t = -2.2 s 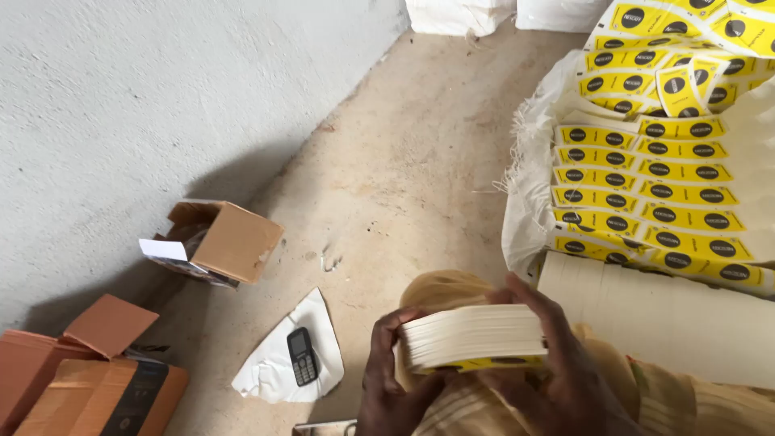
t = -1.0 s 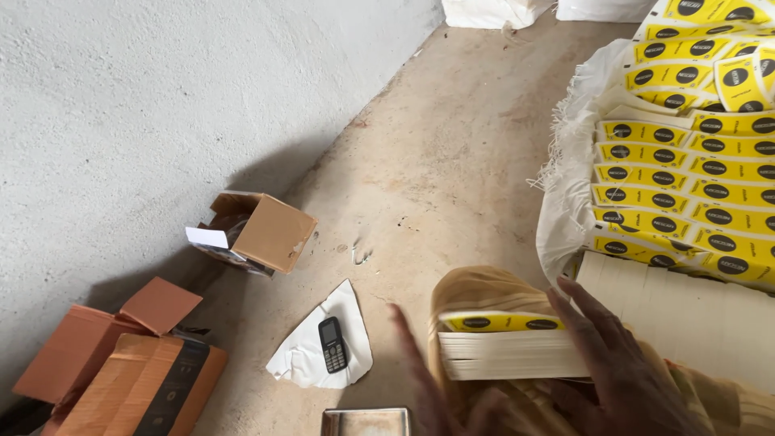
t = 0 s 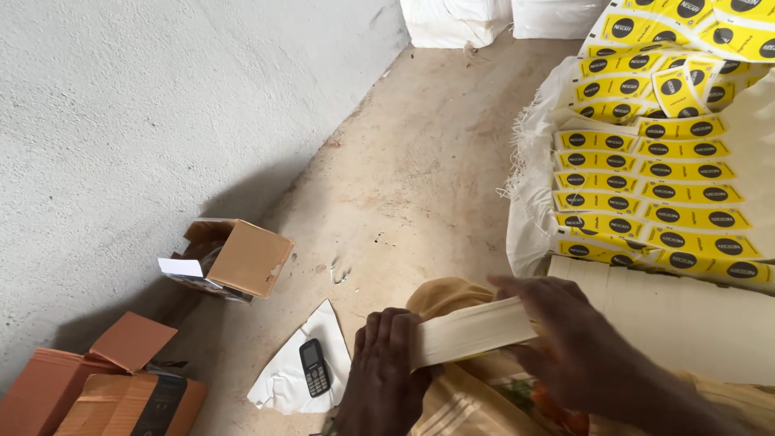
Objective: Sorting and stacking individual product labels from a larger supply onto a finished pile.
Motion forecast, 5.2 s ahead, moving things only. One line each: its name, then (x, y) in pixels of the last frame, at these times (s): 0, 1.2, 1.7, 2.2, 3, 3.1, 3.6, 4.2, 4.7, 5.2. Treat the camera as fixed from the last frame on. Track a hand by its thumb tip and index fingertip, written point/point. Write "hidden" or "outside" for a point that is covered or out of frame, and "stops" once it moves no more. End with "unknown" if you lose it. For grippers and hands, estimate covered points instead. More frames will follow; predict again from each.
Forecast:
thick stack of yellow Nescafe labels: (472, 332) (472, 340) hidden hidden outside outside hidden hidden hidden hidden
right hand: (514, 358)/(502, 283) (507, 352)/(493, 320) unknown

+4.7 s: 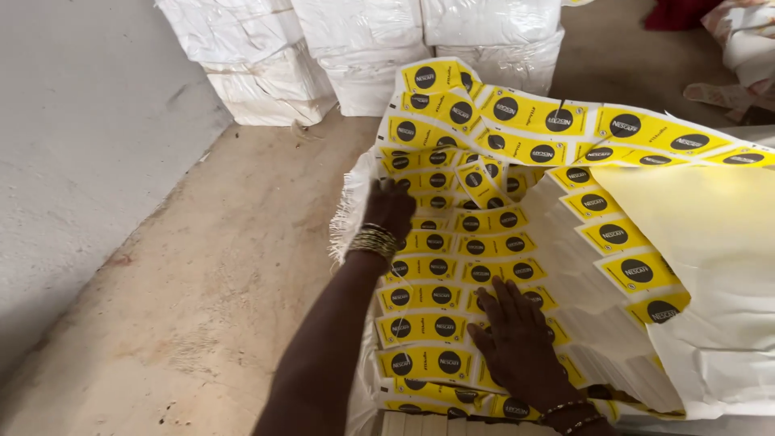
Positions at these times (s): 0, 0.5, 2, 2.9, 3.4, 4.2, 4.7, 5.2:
thin stack of yellow Nescafe labels: (419, 241) (419, 241) (426, 240) (424, 249) (423, 248) (411, 239) (313, 197) (363, 306)
left hand: (407, 210)/(406, 207) (418, 291)/(409, 285) (435, 266)/(424, 236) (446, 263)/(430, 235) (451, 268)/(433, 251) (457, 225)/(443, 229) (299, 155)/(308, 190) (333, 273)/(334, 226)
right hand: (474, 330)/(485, 292) (471, 330)/(480, 291) (490, 267)/(491, 239) (487, 274)/(489, 244) (486, 275)/(490, 241) (482, 275)/(484, 246) (478, 268)/(480, 240) (453, 281)/(430, 270)

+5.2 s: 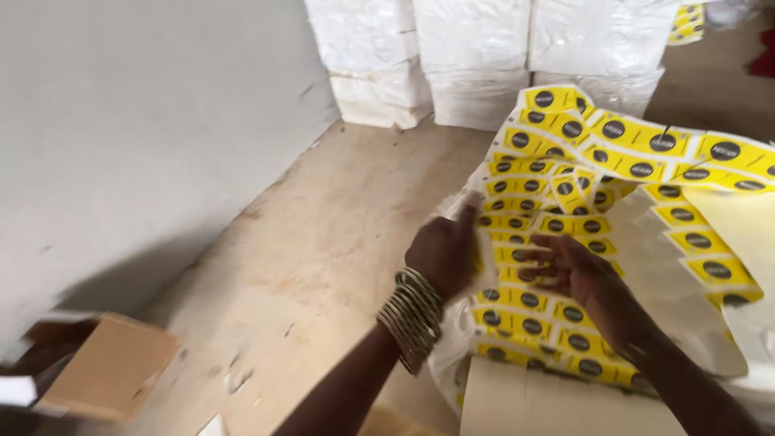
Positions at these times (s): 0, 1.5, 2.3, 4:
thin stack of yellow Nescafe labels: (482, 258) outside outside outside
left hand: (466, 229)/(471, 196) outside outside outside
right hand: (557, 251)/(531, 246) outside outside outside

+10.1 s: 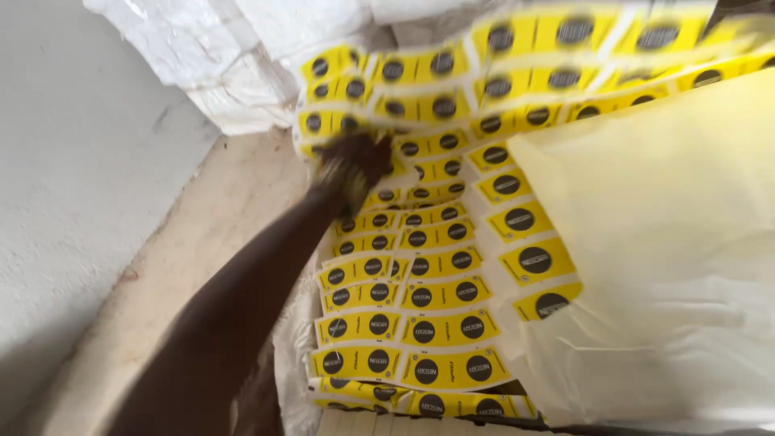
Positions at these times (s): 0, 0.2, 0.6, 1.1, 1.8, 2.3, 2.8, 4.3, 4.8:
small stack of yellow Nescafe labels: (397, 177) (423, 288) outside (520, 384) outside outside outside outside outside
left hand: (387, 154)/(390, 136) (411, 288)/(398, 252) outside (482, 390)/(472, 311) outside outside outside outside outside

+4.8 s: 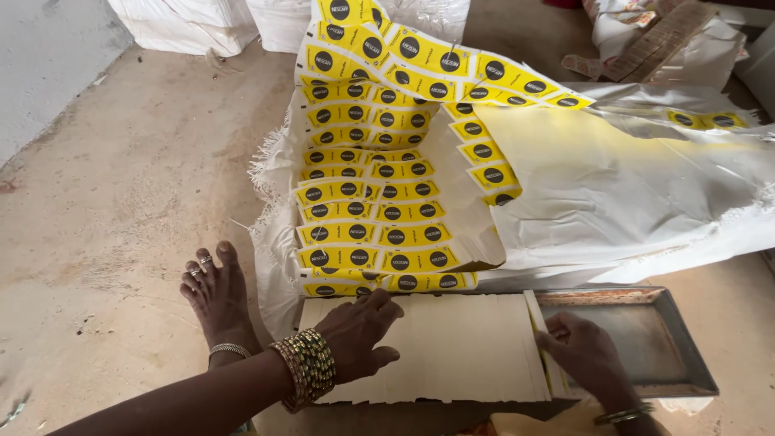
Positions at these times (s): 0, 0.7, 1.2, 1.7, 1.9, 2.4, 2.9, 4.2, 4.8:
small stack of yellow Nescafe labels: (541, 343) (532, 312) stops
left hand: (394, 360)/(394, 318) (354, 303)/(356, 283) (412, 165)/(401, 150) (425, 164)/(412, 149) (427, 161)/(414, 143) (419, 175)/(418, 148) (423, 173)/(416, 144) (424, 144)/(414, 146) (421, 147)/(415, 148)
right hand: (538, 333)/(548, 333) (554, 158)/(565, 147) (506, 161)/(518, 132) (505, 163)/(517, 136) stops

